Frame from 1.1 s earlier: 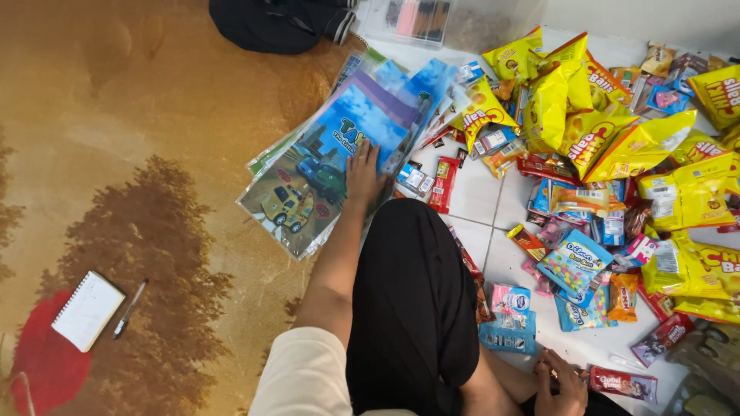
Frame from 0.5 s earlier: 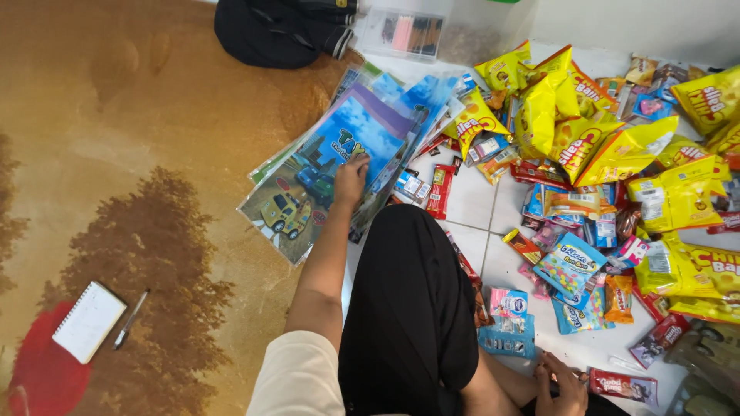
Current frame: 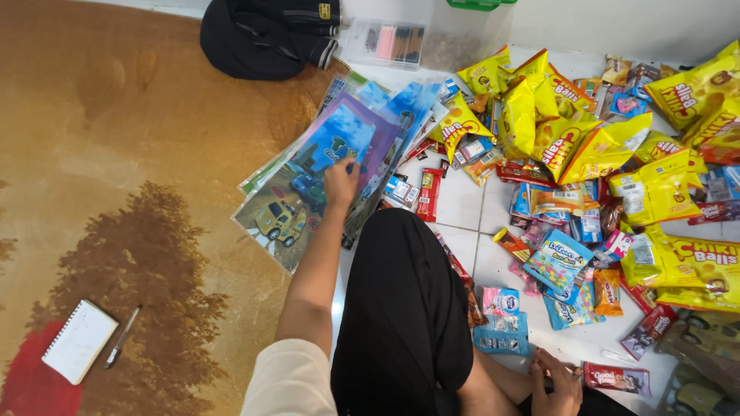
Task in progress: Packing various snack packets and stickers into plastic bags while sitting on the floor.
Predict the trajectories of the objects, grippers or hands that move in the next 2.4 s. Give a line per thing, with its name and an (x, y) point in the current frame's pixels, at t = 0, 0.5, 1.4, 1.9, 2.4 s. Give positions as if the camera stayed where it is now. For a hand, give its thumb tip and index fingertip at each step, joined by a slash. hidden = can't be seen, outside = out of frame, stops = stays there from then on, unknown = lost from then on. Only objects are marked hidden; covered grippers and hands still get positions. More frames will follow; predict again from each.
blue Tayo cartoon plastic bag: (306, 187) (545, 201) (573, 294) (564, 290) (582, 303)
left hand: (359, 167)/(358, 161) (521, 266)/(543, 265) (512, 300)/(531, 305) (514, 312)/(512, 296) (555, 341)/(553, 334)
right hand: (538, 363)/(539, 351) (548, 367)/(579, 352) (549, 364)/(553, 358) (539, 349)/(553, 356) (528, 347)/(545, 350)

